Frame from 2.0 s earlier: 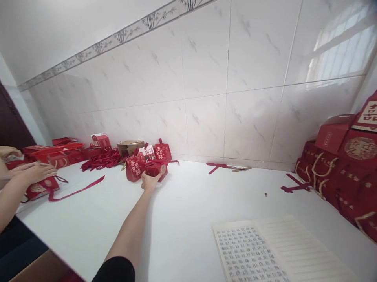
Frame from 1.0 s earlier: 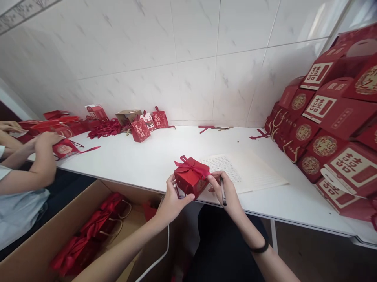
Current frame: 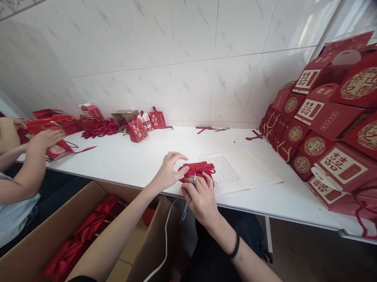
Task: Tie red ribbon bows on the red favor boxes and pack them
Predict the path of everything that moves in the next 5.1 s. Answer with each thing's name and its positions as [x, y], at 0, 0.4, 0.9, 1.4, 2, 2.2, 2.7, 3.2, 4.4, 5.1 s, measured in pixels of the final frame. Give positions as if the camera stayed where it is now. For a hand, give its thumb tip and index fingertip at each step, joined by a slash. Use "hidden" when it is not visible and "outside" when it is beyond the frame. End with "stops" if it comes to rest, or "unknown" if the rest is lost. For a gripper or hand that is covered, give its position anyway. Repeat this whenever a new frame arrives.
red favor box with ribbon bow: [196, 174] [202, 173] [203, 179] [201, 183] stops
clear pen with black grip: [188, 199] [193, 201] [193, 209] [228, 168] [231, 177] [237, 183] [245, 188] [238, 184] stops
left hand: [186, 167]/[187, 161] [198, 173]/[196, 175] [198, 172]/[197, 175] [199, 174]/[197, 175] [197, 171]/[196, 175] [197, 171]/[196, 175] [199, 172]/[199, 171] [199, 170]/[198, 173] stops
right hand: [187, 184]/[183, 187] [189, 184]/[191, 194] [182, 192]/[189, 205] [215, 158]/[219, 163] [216, 169]/[224, 171] [222, 172]/[230, 174] [231, 172]/[234, 174] [243, 161]/[239, 156] [209, 169]/[207, 170] [209, 163]/[207, 167]

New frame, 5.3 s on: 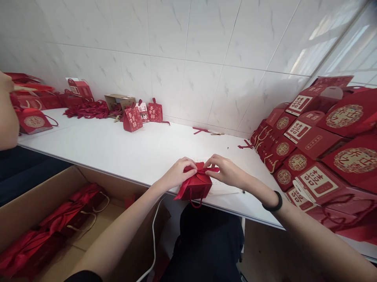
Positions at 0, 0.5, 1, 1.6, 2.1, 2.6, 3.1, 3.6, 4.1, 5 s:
left hand: [197, 170]/[198, 173] [197, 170]/[198, 173] [197, 170]/[198, 174] [198, 171]/[199, 176] [196, 170]/[199, 171] [185, 171]/[184, 170] [183, 173]/[184, 170] [189, 170]/[187, 170] [184, 170]/[185, 165] [197, 170]/[196, 173]
right hand: [207, 171]/[204, 171] [209, 169]/[202, 170] [206, 170]/[203, 174] [204, 169]/[207, 174] [200, 162]/[204, 171] [203, 167]/[207, 173] [201, 168]/[199, 169] [192, 166]/[193, 168] [195, 167]/[194, 164] [213, 174]/[218, 186]

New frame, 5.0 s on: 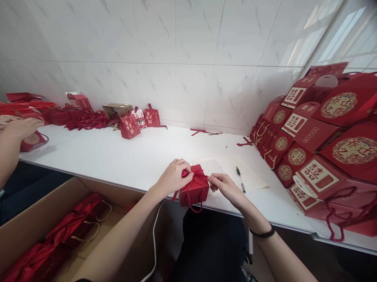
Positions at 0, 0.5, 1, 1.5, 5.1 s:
clear pen with black grip: [240, 179] [240, 179] [240, 179] [240, 179] [246, 191]
left hand: [192, 174]/[191, 177] [194, 175]/[191, 179] [195, 172]/[194, 170] [186, 170]/[182, 179] [79, 242]/[77, 234]
right hand: [207, 177]/[213, 188] [209, 187]/[216, 196] [222, 166]/[221, 175] [202, 166]/[207, 176] [237, 190]/[235, 188]

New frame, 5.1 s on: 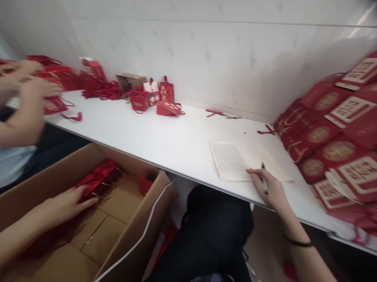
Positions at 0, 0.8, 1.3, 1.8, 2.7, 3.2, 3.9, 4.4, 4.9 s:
clear pen with black grip: [265, 179] [273, 177] [260, 174] [262, 175] [262, 175] [262, 174] [263, 174] [263, 175] [278, 203]
left hand: [99, 197]/[96, 190] [239, 157]/[240, 153] [226, 169]/[240, 156] [221, 172]/[239, 158] [229, 168]/[238, 159] [228, 169]/[239, 159] [235, 164]/[240, 155] [232, 166]/[240, 157] [226, 171]/[239, 157]
right hand: [253, 176]/[250, 174] [267, 172]/[260, 164] [234, 165]/[240, 174] [234, 167]/[243, 177] [235, 170]/[244, 177] [235, 169]/[244, 177] [236, 169]/[245, 176] [237, 170]/[246, 175] [259, 184]/[256, 187]

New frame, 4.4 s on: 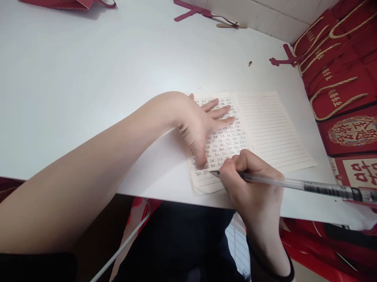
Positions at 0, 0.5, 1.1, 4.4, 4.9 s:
clear pen with black grip: [293, 184] outside hidden hidden hidden
left hand: [218, 147]/[234, 122] [206, 161]/[232, 121] outside unknown
right hand: [229, 162]/[250, 183] [307, 255]/[280, 233] outside unknown

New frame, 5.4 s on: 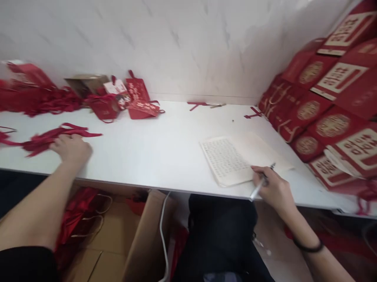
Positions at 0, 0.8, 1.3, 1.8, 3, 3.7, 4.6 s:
clear pen with black grip: [262, 183] [262, 180] [262, 181] [261, 181] [271, 182] [253, 132] [256, 138]
red floral tapered favor box with ribbon loop: [143, 110] [143, 110] [143, 110] [152, 112] [239, 133] [240, 135] [244, 142]
left hand: [87, 142]/[81, 139] [182, 134]/[179, 127] [165, 120]/[159, 119] [171, 119]/[165, 110] [224, 123]/[223, 127] [235, 121]/[233, 120] [237, 126]/[236, 127]

